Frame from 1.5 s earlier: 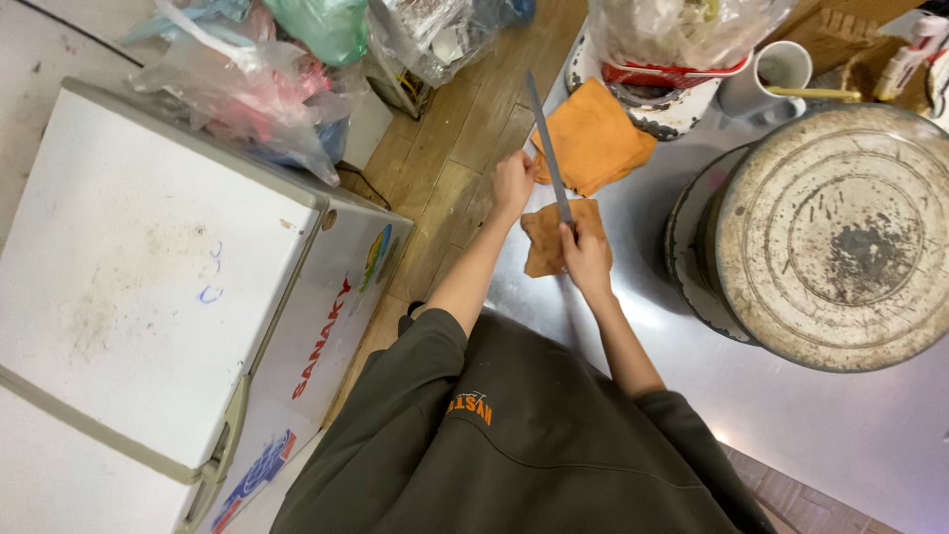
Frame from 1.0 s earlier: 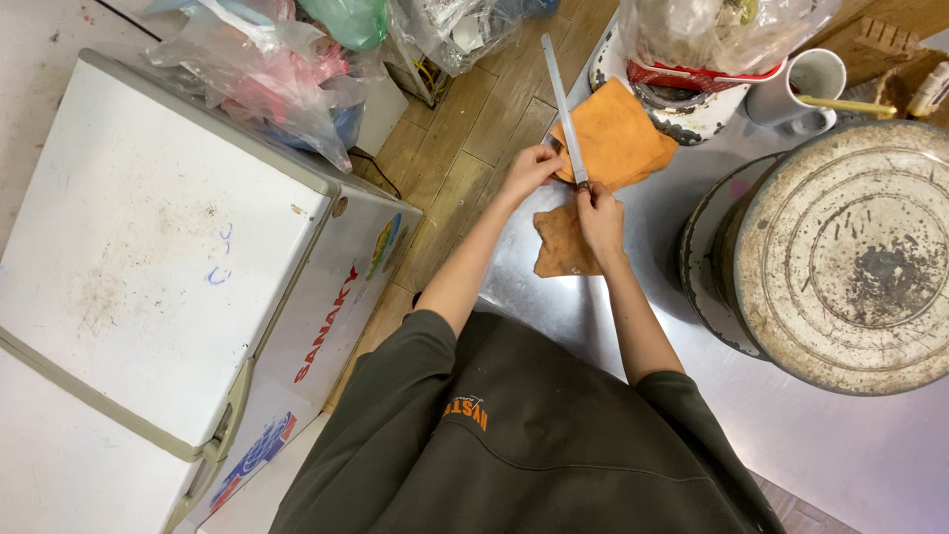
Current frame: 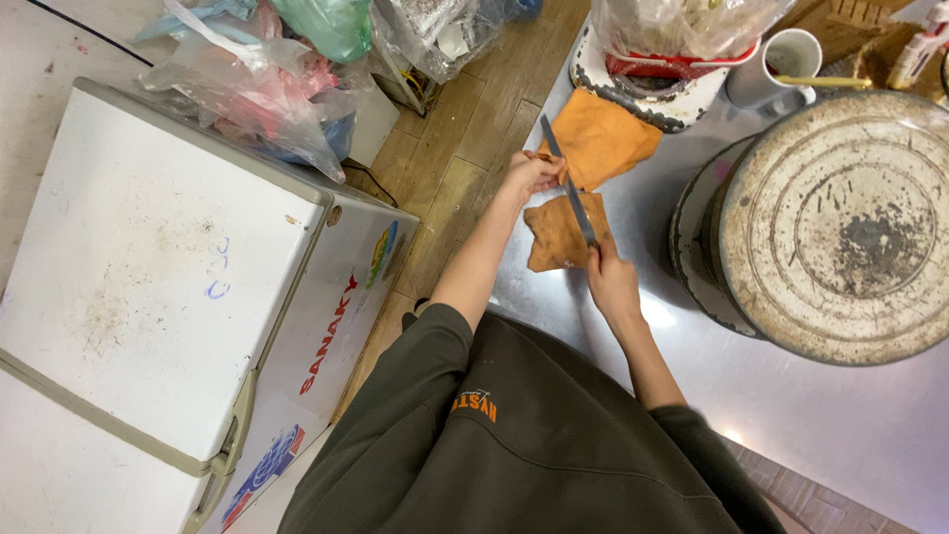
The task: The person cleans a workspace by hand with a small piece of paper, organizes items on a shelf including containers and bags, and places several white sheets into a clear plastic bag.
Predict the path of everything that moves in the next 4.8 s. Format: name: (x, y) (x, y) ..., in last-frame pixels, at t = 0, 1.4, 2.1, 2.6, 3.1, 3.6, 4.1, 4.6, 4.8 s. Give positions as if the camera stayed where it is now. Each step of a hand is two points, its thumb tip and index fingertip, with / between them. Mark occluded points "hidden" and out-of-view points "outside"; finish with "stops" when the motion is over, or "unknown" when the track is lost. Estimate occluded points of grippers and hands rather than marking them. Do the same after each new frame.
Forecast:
long knife with wooden handle: (572, 197) (523, 119) (644, 468) outside outside outside outside outside outside
bright orange cloth: (598, 139) (578, 134) (566, 143) (585, 226) (585, 226) (585, 226) (585, 226) (635, 131) (625, 122)
left hand: (562, 162)/(545, 158) (550, 167)/(524, 153) (529, 163)/(524, 165) (472, 359)/(484, 346) (473, 431)/(484, 419) (548, 435)/(550, 424) (643, 375)/(639, 364) (637, 143)/(622, 121) (644, 153)/(638, 117)
right hand: (592, 248)/(598, 249) (552, 187)/(557, 194) (633, 357)/(644, 335) (559, 421)/(597, 399) (619, 486)/(630, 479) (753, 531)/(764, 509) (919, 491)/(935, 471) (805, 352)/(811, 332) (755, 347)/(757, 328)

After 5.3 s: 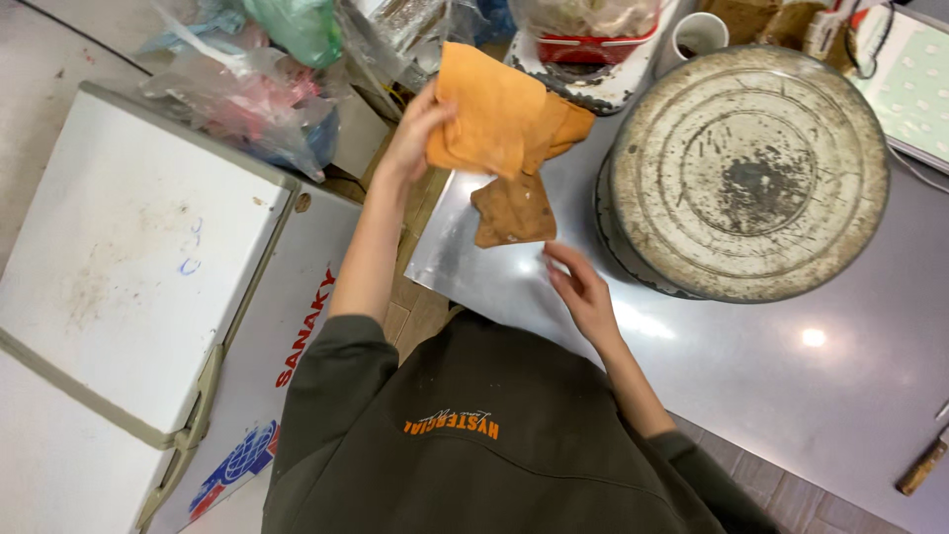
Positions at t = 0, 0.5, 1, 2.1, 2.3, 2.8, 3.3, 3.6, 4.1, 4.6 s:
bright orange cloth: (486, 111) (520, 193) (565, 229) (810, 304) (698, 330) (696, 332) (692, 389) (706, 425) (571, 64) (571, 64)
stained brownish-orange cloth: (513, 208) (513, 208) (513, 208) (513, 208) (513, 208) (513, 208) (513, 241) (538, 251) (480, 144) (480, 144)
left hand: (451, 106)/(458, 74) (495, 201)/(500, 169) (497, 227)/(503, 177) (533, 308)/(541, 297) (535, 312)/(542, 302) (507, 311)/(513, 301) (502, 245)/(489, 215) (519, 231)/(528, 212) (427, 295)/(418, 271) (450, 240)/(438, 226)
right hand: (551, 277)/(549, 246) (523, 223)/(517, 211) (638, 229)/(577, 195) (771, 289)/(791, 281) (668, 329)/(681, 309) (675, 329)/(681, 317) (686, 384)/(682, 382) (710, 423)/(723, 414) (493, 273)/(487, 256) (896, 293)/(932, 288)

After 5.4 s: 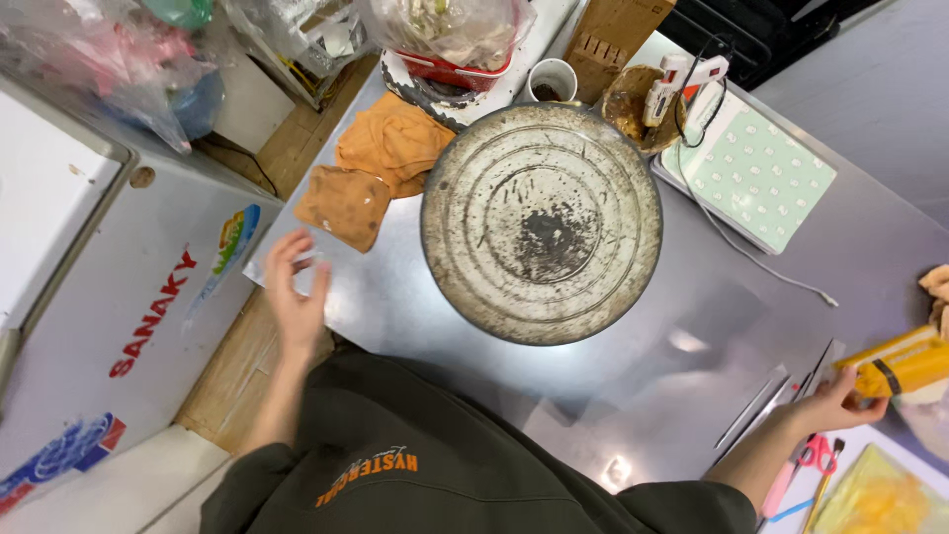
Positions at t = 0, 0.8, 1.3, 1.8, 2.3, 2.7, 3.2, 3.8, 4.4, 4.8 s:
yellow tissue pack: (899, 365) outside outside outside outside outside outside outside outside outside
beige paper tissue: hidden outside (381, 526) (301, 486) (629, 510) (458, 489) (456, 485) (285, 427) outside outside
left hand: (328, 264)/(313, 240) outside/(196, 533) outside/(59, 498) outside/(96, 509) outside/(128, 491) (283, 455)/(317, 398) (120, 489)/(157, 422) (86, 494)/(122, 432) outside/(145, 467) (238, 473)/(250, 438)
right hand: (855, 370)/(894, 391) outside (357, 518)/(413, 479) (279, 484)/(289, 440) (620, 464)/(653, 472) (441, 485)/(442, 455) (436, 456)/(473, 440) (294, 438)/(274, 410) outside outside

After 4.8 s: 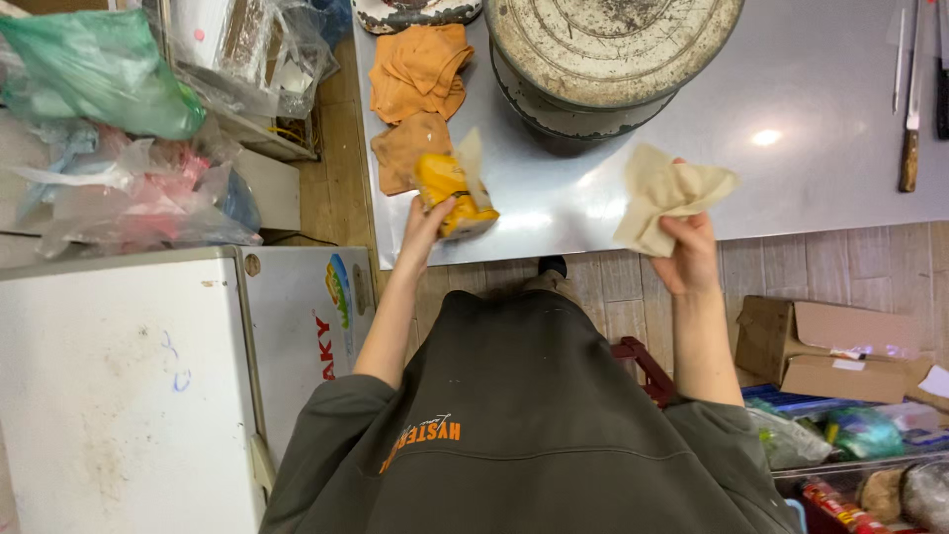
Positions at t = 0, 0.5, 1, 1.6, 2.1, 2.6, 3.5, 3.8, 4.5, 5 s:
yellow tissue pack: (455, 194) (466, 170) stops
beige paper tissue: (670, 197) (636, 257) (516, 260) (427, 147) (439, 112) outside stops
worn round metal cake turntable stack: (611, 24) (611, 24) (611, 24) (611, 24) (611, 24) (676, 93) (705, 31) (700, 13) outside outside
left hand: (446, 199)/(439, 189) (519, 209)/(520, 180) (491, 247)/(498, 233) (399, 160)/(391, 152) (455, 141)/(454, 130) (522, 117)/(499, 116) (503, 58)/(503, 74) (509, 61)/(508, 78) outside/(672, 15) (652, 73)/outside
right hand: (662, 215)/(672, 166) (640, 260)/(636, 242) (544, 258)/(541, 248) (542, 253)/(535, 239) (607, 274)/(606, 261) (729, 147)/(692, 147) (721, 120)/(676, 111) (723, 112)/(684, 106) (918, 96)/(883, 87) (948, 91)/(903, 62)

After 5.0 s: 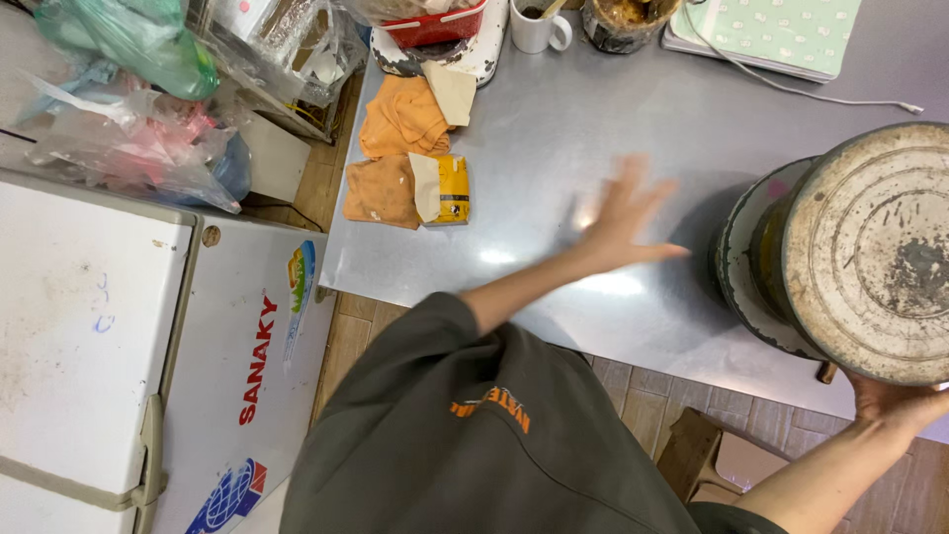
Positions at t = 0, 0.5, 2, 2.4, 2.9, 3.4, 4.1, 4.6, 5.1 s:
yellow tissue pack: (443, 190) (448, 191) (460, 126) (460, 126) (460, 126) (476, 110) (476, 128) (451, 167) (447, 170)
beige paper tissue: hidden hidden (593, 249) (459, 256) (522, 214) (560, 305) (607, 232) (538, 240) (626, 315)
worn round metal cake turntable stack: (902, 255) (839, 213) stops
left hand: (674, 256)/(671, 183) (469, 213)/(432, 167) (444, 309)/(437, 260) (427, 305)/(419, 262) (423, 311)/(417, 274) (483, 161)/(496, 127) (470, 164)/(489, 102) (473, 185)/(437, 154) (474, 208)/(436, 166)
right hand: outside/(930, 323) (716, 289)/(770, 288) (541, 270)/(575, 231) (453, 289)/(451, 256) (497, 225)/(512, 196) (545, 337)/(542, 301) (565, 238)/(594, 213) (533, 257)/(530, 224) (592, 311)/(628, 292)

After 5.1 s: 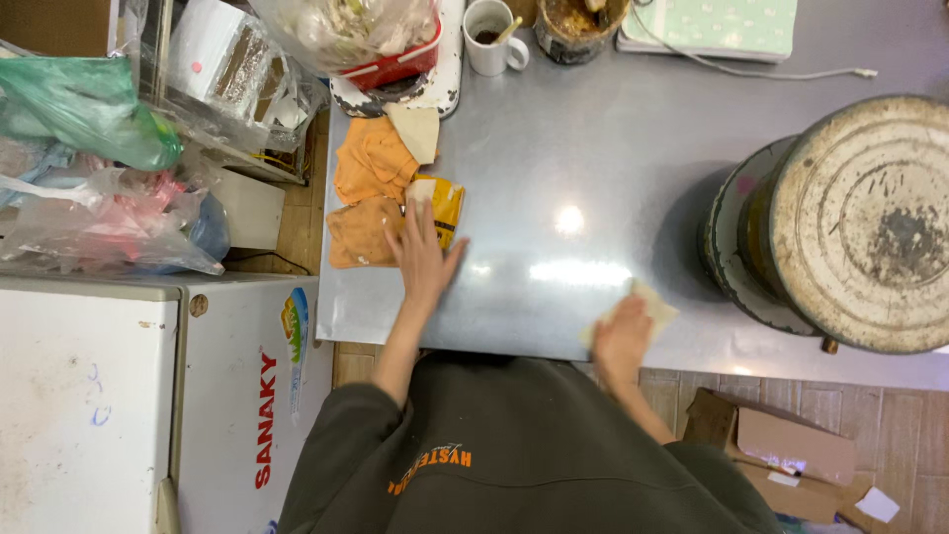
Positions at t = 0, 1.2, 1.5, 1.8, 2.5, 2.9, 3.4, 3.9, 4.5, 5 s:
yellow tissue pack: (436, 209) (440, 269) (440, 269) (440, 269) (440, 269) (440, 269) (440, 269) (470, 225) (491, 189) (488, 180)
beige paper tissue: (633, 317) (658, 301) (775, 418) (643, 400) (291, 454) (435, 431) (612, 381) (515, 224) (499, 149) (499, 149)
left hand: (466, 237)/(423, 203) (501, 309)/(495, 277) (534, 338)/(538, 307) (528, 401)/(534, 371) (387, 479)/(372, 453) (428, 443)/(424, 414) (449, 381)/(446, 353) (490, 250)/(462, 192) (507, 223)/(483, 169) (509, 218)/(468, 173)
right hand: (599, 319)/(631, 294) (627, 313)/(641, 281) (746, 381)/(770, 359) (611, 367)/(639, 335) (355, 425)/(325, 404) (502, 393)/(473, 375) (609, 323)/(649, 307) (497, 230)/(506, 200) (560, 196)/(551, 169) (571, 245)/(561, 234)

